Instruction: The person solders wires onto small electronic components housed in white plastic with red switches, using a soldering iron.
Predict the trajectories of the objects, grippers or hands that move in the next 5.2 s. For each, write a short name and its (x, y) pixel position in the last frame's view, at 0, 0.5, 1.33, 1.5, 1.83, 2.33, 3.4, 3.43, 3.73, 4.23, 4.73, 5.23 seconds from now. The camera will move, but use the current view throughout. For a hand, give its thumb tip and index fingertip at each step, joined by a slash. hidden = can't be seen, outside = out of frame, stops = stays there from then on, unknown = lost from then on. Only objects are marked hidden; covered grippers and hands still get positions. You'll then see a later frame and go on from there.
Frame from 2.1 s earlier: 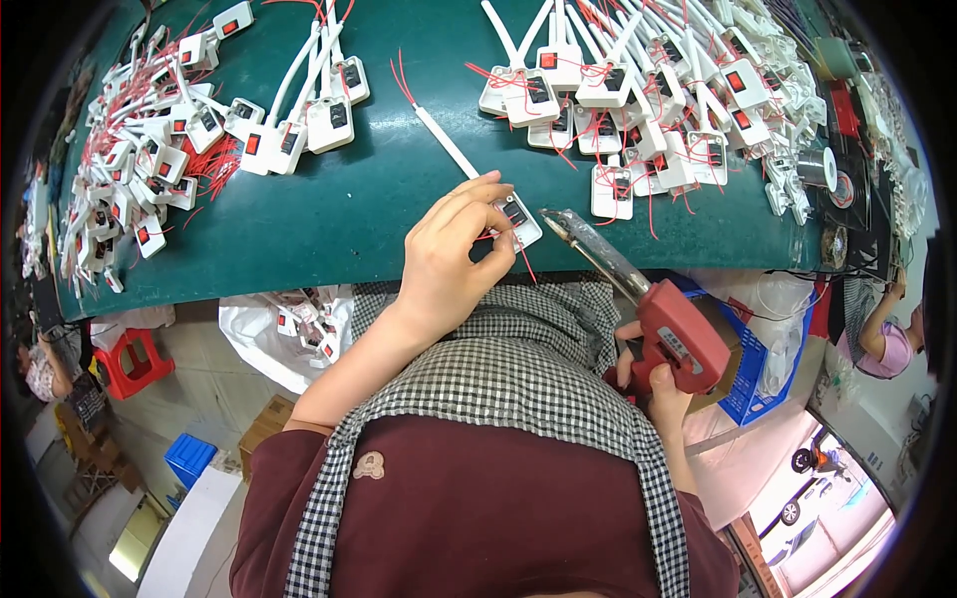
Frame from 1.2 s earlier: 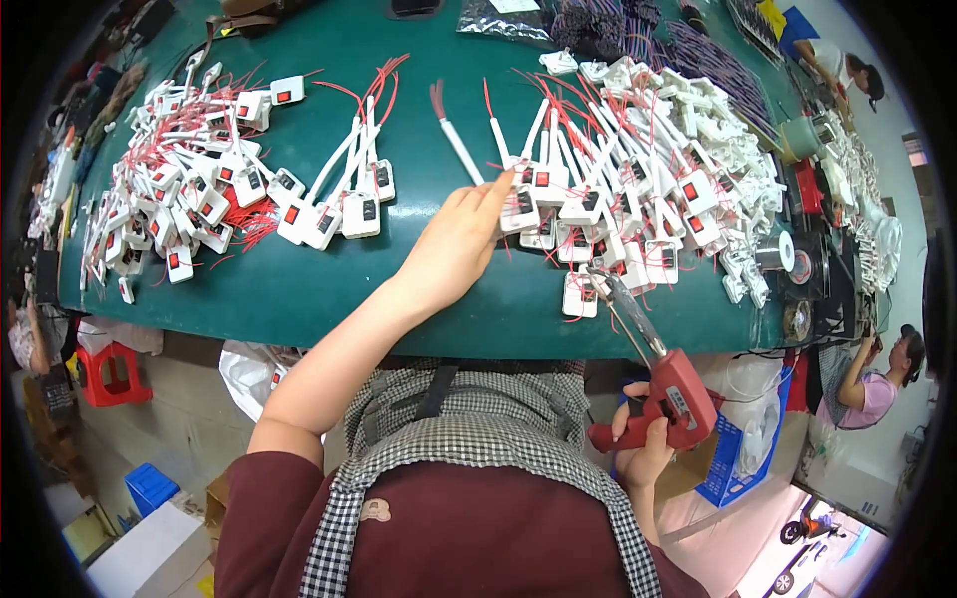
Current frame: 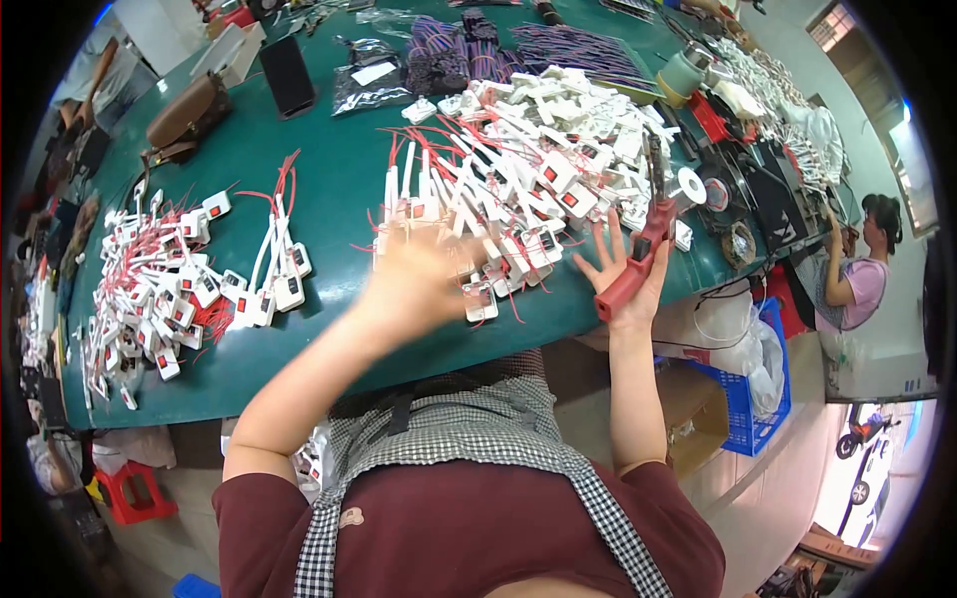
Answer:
red soldering gun: (653, 232) (581, 210) (652, 287) (652, 296) (670, 321) (559, 325) (537, 302) (534, 301) (539, 299) (566, 315) (588, 365) (574, 374)
white switch housing with cable: (245, 308) (245, 308) (245, 308) (244, 310) (294, 318) (430, 338) (443, 325) (442, 325) (459, 341) (427, 321) (441, 328) (446, 331)
pile of white wired switch housings: (478, 209) (447, 180) (409, 177) stops
left hand: (472, 302)/(490, 238) (467, 266)/(485, 254) (265, 262)/(258, 252) (259, 262)/(255, 257) (292, 255)/(294, 252) (402, 297)/(397, 287) (426, 323)/(422, 315) (427, 322)/(424, 313) (451, 362)/(451, 352) (415, 343)/(420, 337) (430, 325)/(426, 320) (433, 332)/(428, 323)
right hand: (670, 246)/(641, 216) (592, 217)/(559, 200) (657, 312)/(636, 277) (655, 324)/(635, 285) (658, 350)/(645, 305) (567, 345)/(538, 303) (545, 315)/(513, 279) (547, 317)/(515, 281) (554, 317)/(523, 280) (576, 333)/(546, 297) (571, 401)/(566, 356) (556, 411)/(549, 377)

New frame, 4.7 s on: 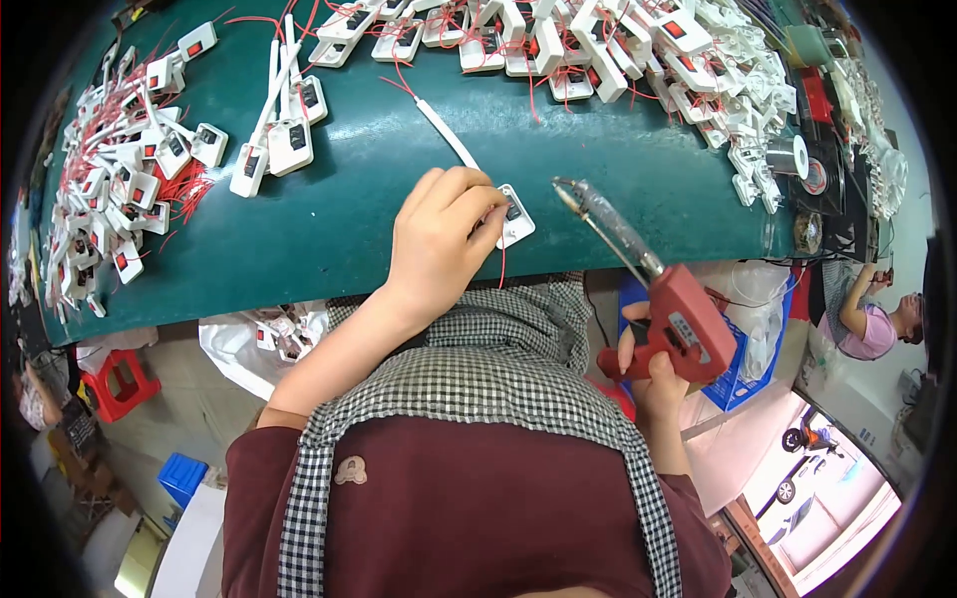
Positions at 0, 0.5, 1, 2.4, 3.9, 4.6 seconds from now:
red soldering gun: (680, 318) (661, 322) (654, 319) (684, 301) (683, 321) (663, 331)
short red wire: hidden hidden hidden (206, 192) (284, 210) (517, 222)
left hand: (496, 209)/(493, 202) (496, 218)/(494, 207) (499, 220)/(496, 211) (201, 198)/(193, 195) (283, 218)/(276, 205) (507, 224)/(504, 222)
right hand: (658, 359)/(650, 292) (638, 366)/(623, 309) (632, 361)/(615, 332) (663, 337)/(655, 290) (663, 363)/(642, 314) (642, 375)/(626, 324)

